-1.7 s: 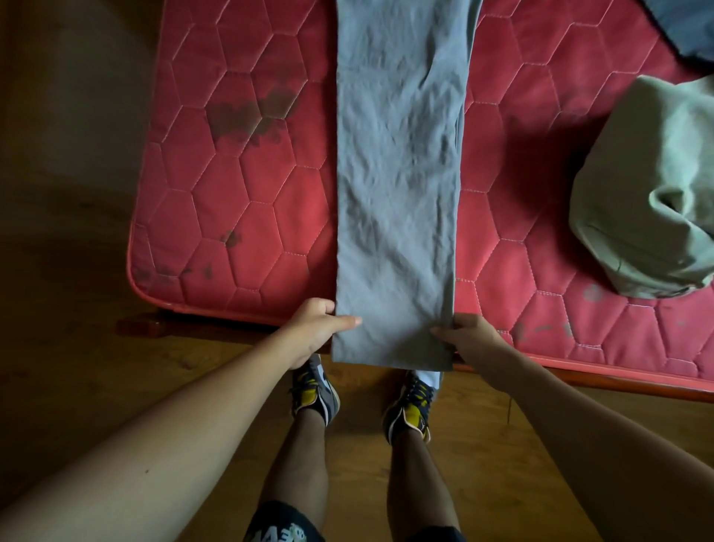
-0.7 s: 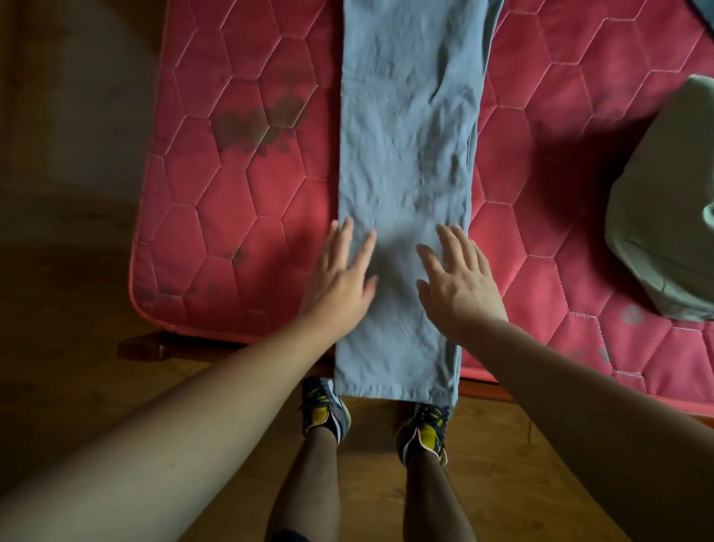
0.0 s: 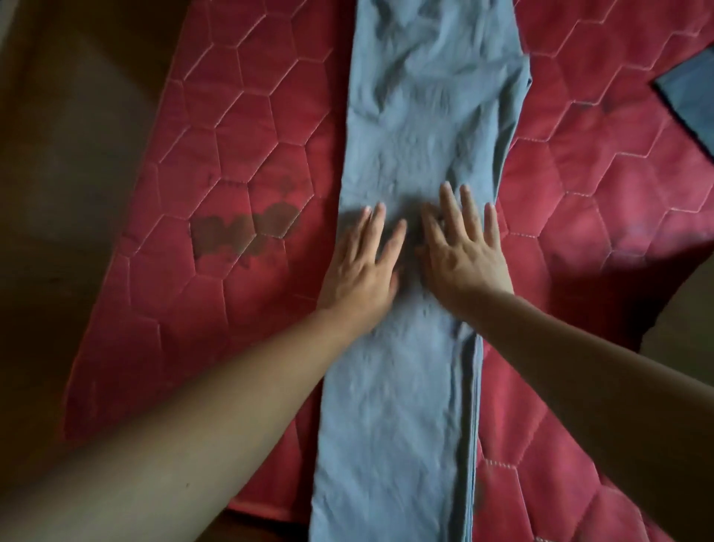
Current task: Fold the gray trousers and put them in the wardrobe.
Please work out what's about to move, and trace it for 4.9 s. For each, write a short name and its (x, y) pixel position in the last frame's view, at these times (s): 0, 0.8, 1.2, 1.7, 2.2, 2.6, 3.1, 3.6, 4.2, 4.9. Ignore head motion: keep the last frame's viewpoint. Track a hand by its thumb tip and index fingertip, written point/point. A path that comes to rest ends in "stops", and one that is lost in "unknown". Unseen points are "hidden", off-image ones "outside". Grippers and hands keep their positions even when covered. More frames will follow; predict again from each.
gray trousers: (415, 240) (418, 193) (424, 168) (427, 135) (431, 97) (433, 99) (429, 125) (424, 163) (416, 255) (410, 317)
left hand: (391, 269)/(395, 224) (404, 145)/(400, 112) (411, 97)/(410, 55) (411, 48)/(409, 10) (429, 1)/outside (429, 6)/outside outside (391, 97)/(390, 58) (389, 264)/(387, 220) (387, 530)/(381, 466)
right hand: (422, 250)/(431, 206) (418, 136)/(433, 102) (427, 91)/(442, 59) (427, 36)/(443, 5) (435, 26)/(447, 9) outside (427, 64)/(451, 34) (423, 75)/(450, 40) (404, 259)/(426, 217) (407, 535)/(431, 472)

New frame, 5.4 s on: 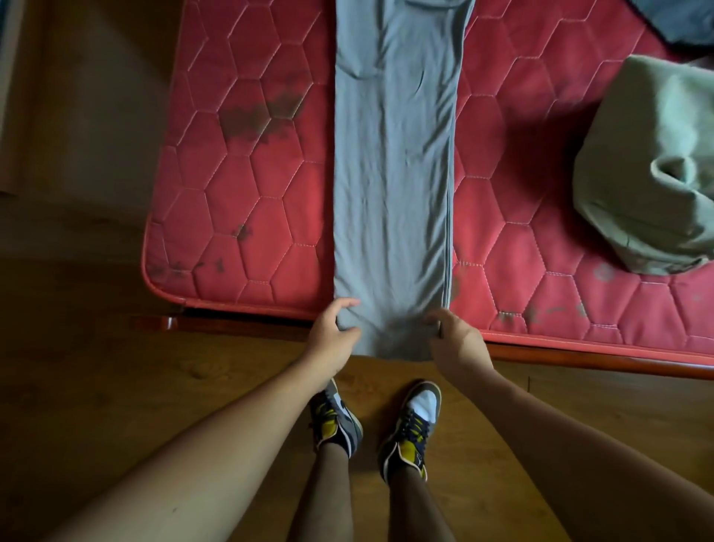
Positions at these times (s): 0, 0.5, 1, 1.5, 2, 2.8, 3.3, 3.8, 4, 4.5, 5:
gray trousers: (396, 156) (399, 84) outside (398, 27) (402, 75) (404, 107) (402, 110) (401, 38) (402, 28) (403, 53) (400, 135)
left hand: (354, 332)/(363, 305) (332, 285)/(348, 286) (317, 16)/(317, 35) (353, 133)/(347, 135) (353, 209)/(349, 206) (363, 170)/(349, 163) (344, 163)/(340, 162) (342, 62)/(327, 37) (340, 12)/outside (342, 194)/(333, 182) (330, 271)/(327, 252)
right hand: (441, 338)/(424, 319) (464, 302)/(423, 296) (457, 43)/(466, 28) (435, 135)/(440, 130) (445, 211)/(448, 205) (428, 160)/(433, 155) (434, 165)/(437, 162) (456, 51)/(471, 20) (448, 0)/outside (448, 197)/(454, 201) (445, 291)/(449, 291)

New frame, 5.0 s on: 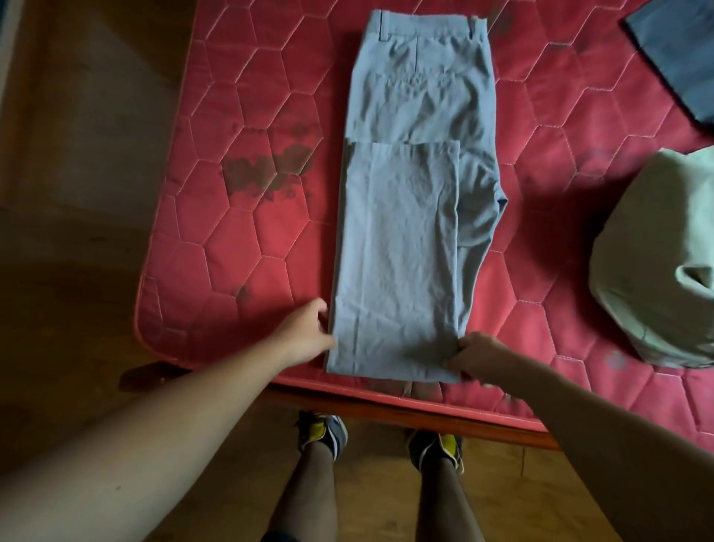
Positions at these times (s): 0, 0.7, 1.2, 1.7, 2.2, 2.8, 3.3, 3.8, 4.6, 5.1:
gray trousers: (413, 201) (413, 208) (411, 211) (412, 213) (415, 183) (418, 178) (417, 207) (419, 200) (415, 204) (419, 154)
left hand: (332, 340)/(330, 318) (348, 242)/(341, 220) (343, 199)/(365, 175) (346, 189)/(361, 167) (375, 83)/(366, 44) (350, 270)/(367, 256) (355, 303)/(360, 268) (382, 278)/(383, 235) (334, 348)/(351, 320) (336, 213)/(353, 201)
right hand: (451, 368)/(454, 369) (445, 251)/(439, 245) (446, 185)/(446, 191) (438, 197)/(437, 190) (455, 84)/(467, 51) (439, 281)/(454, 283) (444, 301)/(462, 268) (410, 291)/(418, 241) (455, 334)/(441, 319) (460, 218)/(465, 212)

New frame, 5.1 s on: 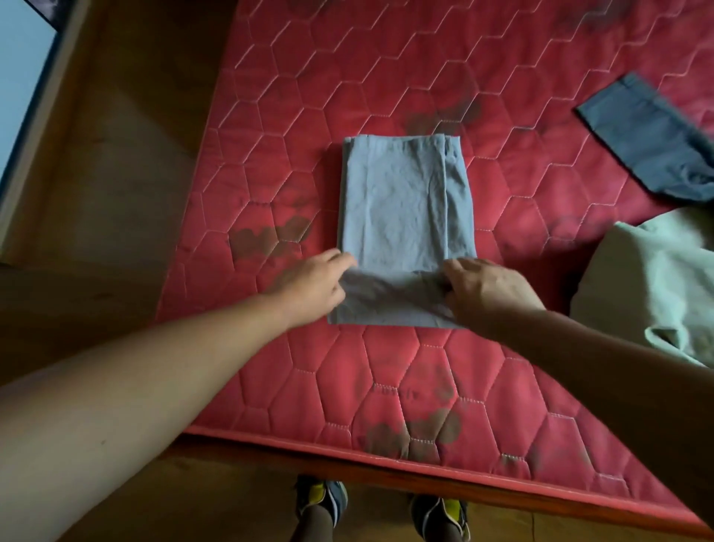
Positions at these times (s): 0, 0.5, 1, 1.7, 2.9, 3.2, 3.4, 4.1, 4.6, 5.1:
gray trousers: (404, 232) (403, 207) (409, 206) (407, 194) (402, 312) stops
left hand: (331, 284)/(347, 272) (364, 214)/(362, 175) (341, 169)/(351, 163) (387, 191)/(376, 154) (378, 333)/(372, 290) (378, 335)/(373, 292) (369, 307)/(355, 265) (382, 288)/(374, 247) (381, 295)/(372, 254) (380, 329)/(370, 286)
right hand: (442, 289)/(447, 282) (423, 221)/(418, 181) (456, 157)/(461, 153) (404, 188)/(421, 149) (406, 331)/(418, 292) (401, 352)/(407, 306) (404, 305)/(421, 262) (406, 282)/(416, 243) (410, 285)/(420, 247) (414, 327)/(427, 284)

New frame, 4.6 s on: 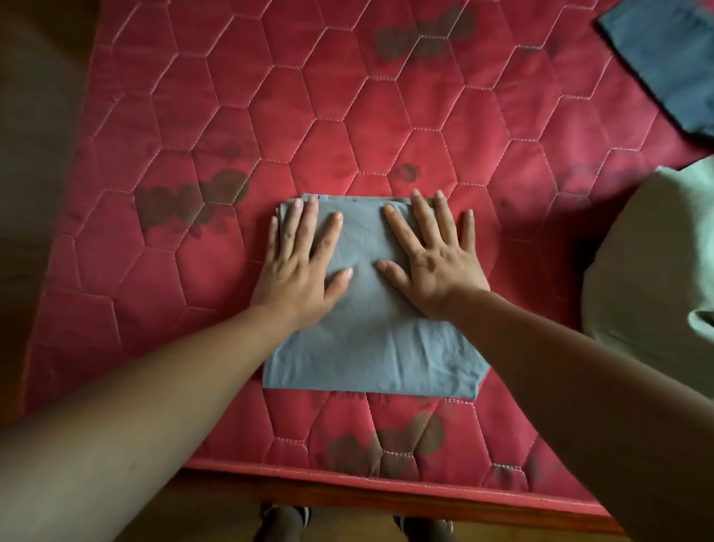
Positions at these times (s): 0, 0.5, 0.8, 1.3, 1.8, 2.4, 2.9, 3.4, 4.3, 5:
gray trousers: (373, 296) (370, 295) (374, 299) (372, 339) (384, 196) (384, 234) (384, 236) (374, 242) (159, 343) hidden
left hand: (344, 273)/(331, 218) (343, 316)/(329, 261) (334, 241)/(318, 183) (322, 279)/(305, 261) (308, 296)/(324, 242) (364, 264)/(358, 213) (356, 232)/(346, 178) (312, 248)/(317, 217) outside unknown
right hand: (381, 259)/(393, 207) (387, 313)/(403, 256) (400, 253)/(418, 187) (416, 281)/(422, 256) (426, 275)/(426, 227) (372, 253)/(394, 204) (384, 217)/(400, 172) (425, 263)/(414, 218) (374, 362)/(335, 197) unknown

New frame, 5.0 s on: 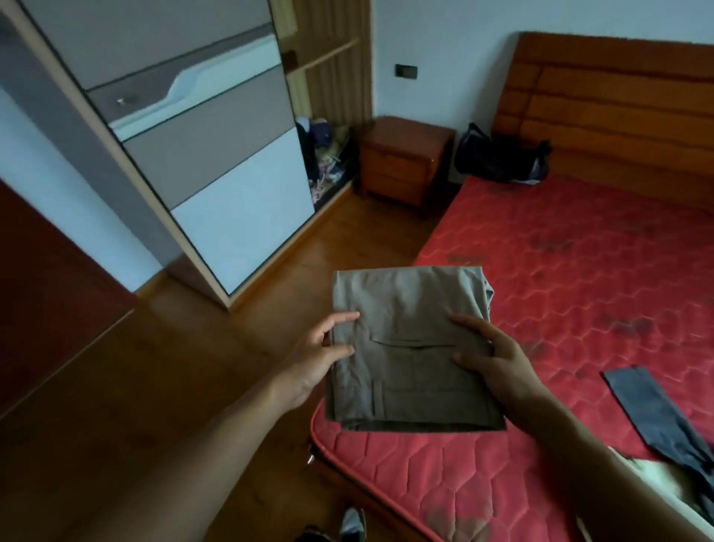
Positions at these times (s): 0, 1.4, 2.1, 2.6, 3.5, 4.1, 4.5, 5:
gray trousers: (413, 349) (162, 213) (270, 119) (311, 76) (341, 41) (323, 33) (311, 31) (298, 42)
left hand: (352, 350)/(363, 318) (126, 212)/(128, 188) (244, 120)/(248, 104) (290, 76)/(296, 63) (323, 44)/(322, 31) (308, 35)/(305, 25) (300, 33)/(296, 22) (290, 42)/(283, 40)
right hand: (451, 360)/(450, 316) (193, 212)/(196, 191) (288, 118)/(291, 102) (328, 78)/(330, 62) (352, 41)/(348, 28) (336, 33)/(329, 24) (323, 32)/(315, 24) (306, 40)/(297, 32)

